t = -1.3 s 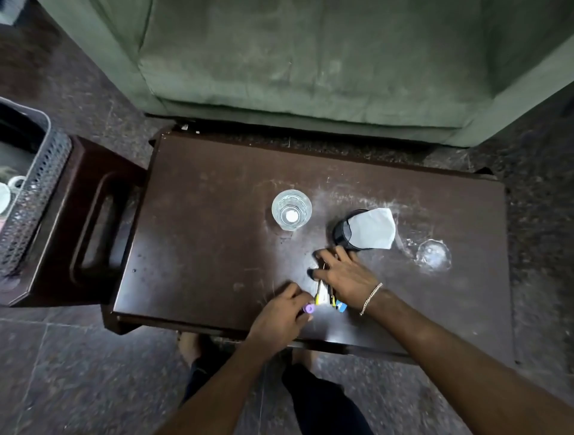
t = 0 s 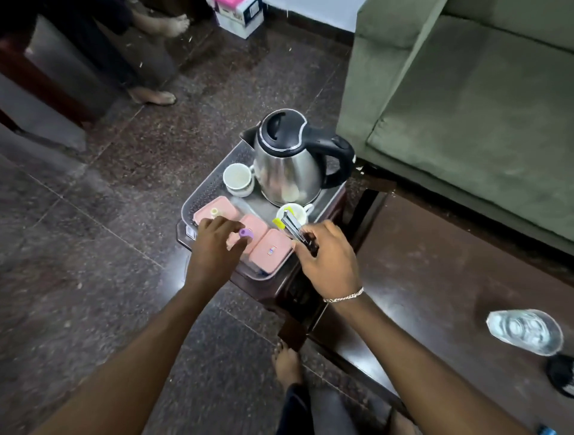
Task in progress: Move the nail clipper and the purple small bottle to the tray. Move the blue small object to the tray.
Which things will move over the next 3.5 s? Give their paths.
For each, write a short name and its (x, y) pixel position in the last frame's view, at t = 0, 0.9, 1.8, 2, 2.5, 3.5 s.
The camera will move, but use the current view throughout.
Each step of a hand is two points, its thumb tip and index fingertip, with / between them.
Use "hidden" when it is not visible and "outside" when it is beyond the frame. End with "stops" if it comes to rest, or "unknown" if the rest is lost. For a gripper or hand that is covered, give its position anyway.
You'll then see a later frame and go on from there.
silver nail clipper with yellow tips: (297, 230) (251, 229) (262, 236) stops
small blue stapler: (547, 431) (547, 431) (547, 431) (547, 431) (547, 431) (417, 297)
left hand: (244, 240)/(241, 232) (241, 238)/(234, 235) (330, 273)/(328, 233) (402, 312)/(402, 272) (532, 431)/(534, 410) (401, 296)/(410, 286)
right hand: (297, 244)/(304, 232) (252, 239)/(258, 238) (340, 272)/(360, 248) (417, 315)/(441, 295) outside (414, 312)/(421, 291)

